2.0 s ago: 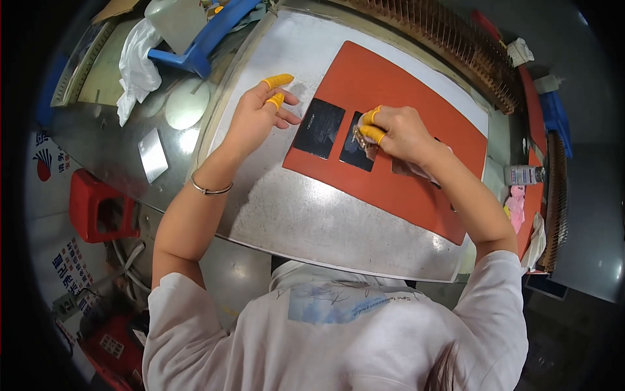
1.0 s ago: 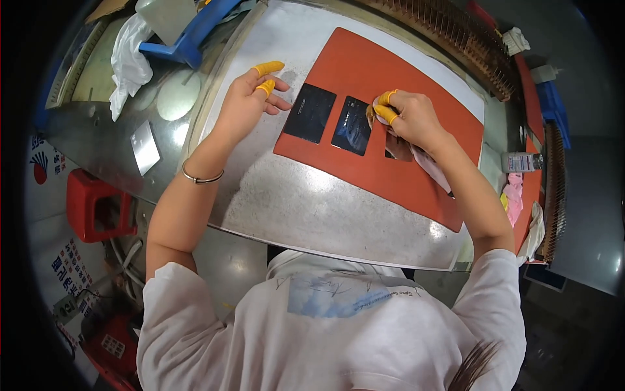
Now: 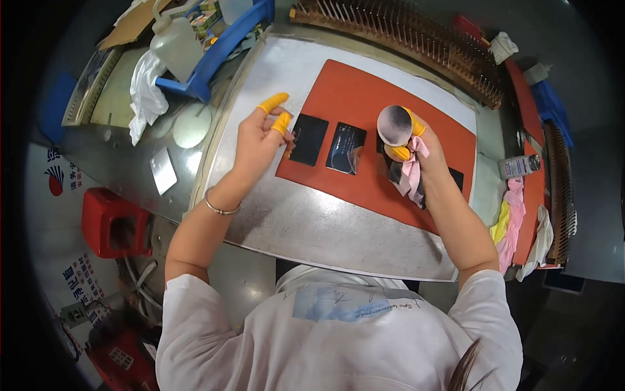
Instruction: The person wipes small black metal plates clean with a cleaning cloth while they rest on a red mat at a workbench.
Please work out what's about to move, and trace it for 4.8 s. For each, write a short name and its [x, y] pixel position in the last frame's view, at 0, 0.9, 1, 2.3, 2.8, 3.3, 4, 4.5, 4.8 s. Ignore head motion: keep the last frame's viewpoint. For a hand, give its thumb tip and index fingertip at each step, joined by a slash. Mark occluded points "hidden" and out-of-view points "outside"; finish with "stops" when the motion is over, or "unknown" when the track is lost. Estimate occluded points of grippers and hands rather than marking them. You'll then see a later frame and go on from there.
pink cleaning cloth: [402, 142] [535, 207] [535, 210] [387, 145] [386, 145] [391, 151] [390, 171] [436, 182] [518, 200]
left hand: [290, 122]/[293, 103] [430, 197]/[440, 168] [418, 192]/[432, 157] [278, 107]/[277, 84] [272, 106]/[275, 89] [267, 103]/[272, 88] [266, 103]/[271, 89] [267, 104]/[272, 92] [258, 108]/[264, 93]
right hand: [392, 126]/[381, 130] [535, 178]/[535, 174] [543, 176]/[544, 173] [387, 136]/[388, 133] [385, 137]/[383, 133] [389, 148]/[387, 145] [392, 175]/[394, 169] [384, 195]/[379, 190] [516, 170]/[517, 168]

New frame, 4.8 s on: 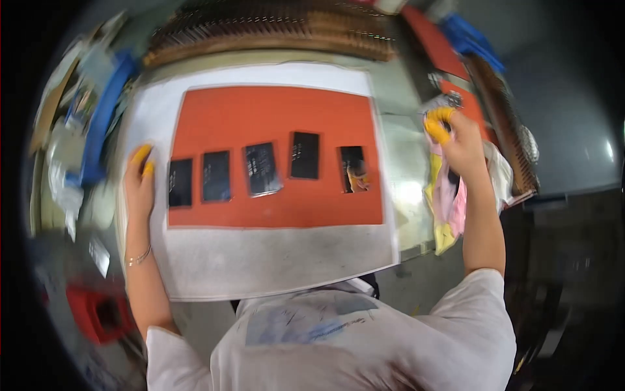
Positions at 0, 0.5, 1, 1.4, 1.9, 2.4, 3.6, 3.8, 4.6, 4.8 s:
pink cleaning cloth: [444, 156] [390, 160] [328, 166] [281, 172] [228, 182] [360, 214] [337, 154] [337, 152] [309, 158] [319, 134]
right hand: [430, 123]/[432, 120] [459, 95]/[459, 87] [427, 109]/[426, 103] [273, 173]/[275, 166] [227, 176]/[231, 169] [332, 172]/[334, 166] [299, 128]/[301, 124] [298, 132]/[295, 126] [315, 142]/[312, 137] [319, 133]/[319, 128]

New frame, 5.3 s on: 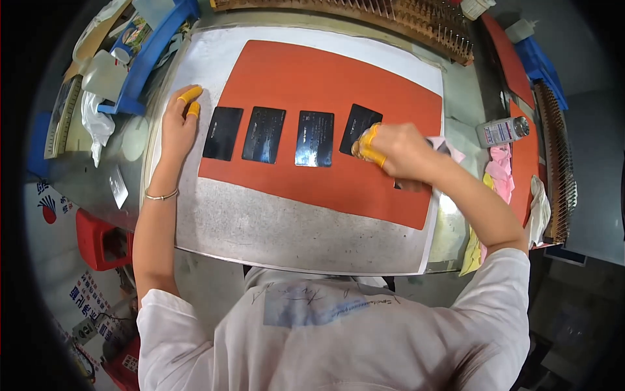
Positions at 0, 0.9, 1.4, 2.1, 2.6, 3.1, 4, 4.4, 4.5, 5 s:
pink cleaning cloth: [363, 149] [528, 163] [492, 169] [425, 179] [431, 178] [448, 179] [399, 169] [463, 160] [468, 130] [468, 94]
left hand: [191, 106]/[198, 91] [185, 107]/[193, 91] [188, 105]/[195, 91] [187, 107]/[195, 88] [186, 104]/[192, 89] [185, 104]/[193, 88] [182, 106]/[193, 87] [176, 93]/[177, 74] [177, 67]/[178, 53] [191, 10]/[204, 13]
right hand: [371, 151]/[372, 146] [530, 128]/[532, 125] [528, 124]/[528, 117] [404, 139]/[403, 136] [404, 151]/[402, 148] [418, 145]/[412, 138] [408, 165]/[405, 162] [462, 122]/[458, 119] [487, 91]/[484, 87] [478, 70]/[475, 70]

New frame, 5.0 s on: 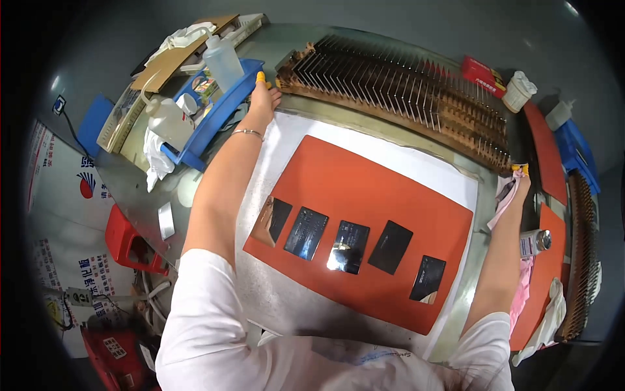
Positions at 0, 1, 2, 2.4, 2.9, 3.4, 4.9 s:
pink cleaning cloth: [505, 194] [518, 220] [358, 271] [334, 258] [315, 330] [367, 346] [456, 340]
long wooden slotted rack: [395, 103] [414, 116] stops
left hand: [260, 77]/[272, 82] [256, 121]/[258, 112] [246, 234]/[259, 205] [247, 232]/[257, 202] [269, 240]/[267, 188] [269, 235]/[276, 196] [428, 199]/[455, 139]
right hand: [517, 167]/[514, 167] [534, 197]/[531, 191] [328, 227]/[334, 221] [294, 204]/[293, 197] [294, 314]/[295, 305] [358, 324]/[362, 321] [485, 299]/[487, 293]

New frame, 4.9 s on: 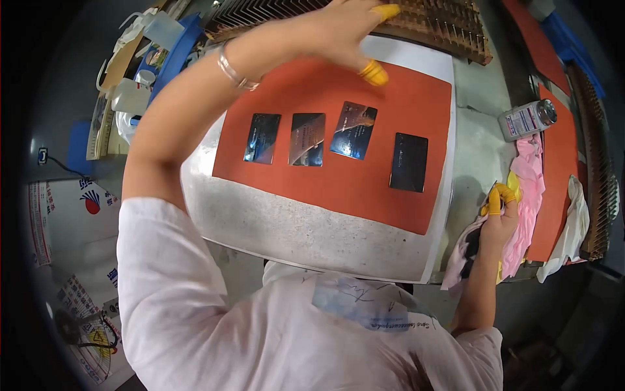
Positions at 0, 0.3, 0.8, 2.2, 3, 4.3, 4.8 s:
black metal plate: [262, 138] [262, 138] [262, 138] [262, 138] [262, 138] [377, 1] hidden
left hand: [381, 71]/[395, 6] [321, 149]/[334, 79] [339, 160]/[344, 106] [407, 25]/outside [400, 34]/outside [369, 25]/outside [411, 25]/outside

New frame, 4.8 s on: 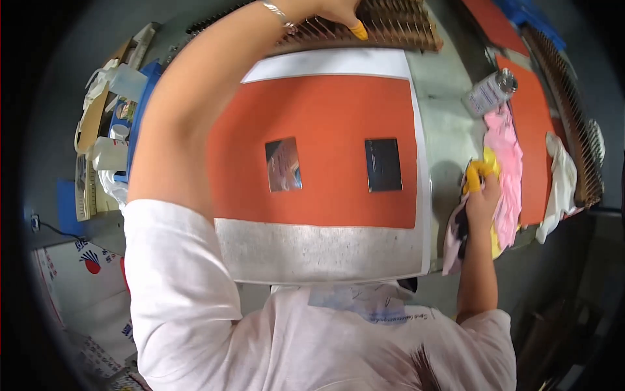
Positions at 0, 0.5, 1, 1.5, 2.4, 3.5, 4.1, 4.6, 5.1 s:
black metal plate: [283, 164] [288, 167] [288, 172] [308, 34] hidden hidden hidden hidden hidden
black metal plate: [383, 164] [383, 164] [383, 164] [383, 164] [383, 164] [327, 14] hidden hidden hidden
left hand: [361, 35]/outside [287, 196]/[279, 133] [285, 194]/[278, 135] [304, 70]/[298, 9] [369, 126]/[360, 66] [324, 33]/outside [309, 12]/[302, 10] [311, 10]/[297, 11] [277, 10]/[270, 9]
right hand: [469, 169]/[469, 165] [471, 169]/[470, 163] [469, 168]/[468, 164] [464, 175]/[464, 171] [466, 174]/[466, 168] [464, 172]/[463, 167] [462, 173]/[462, 170] [450, 168]/[449, 164] [461, 168]/[460, 165]

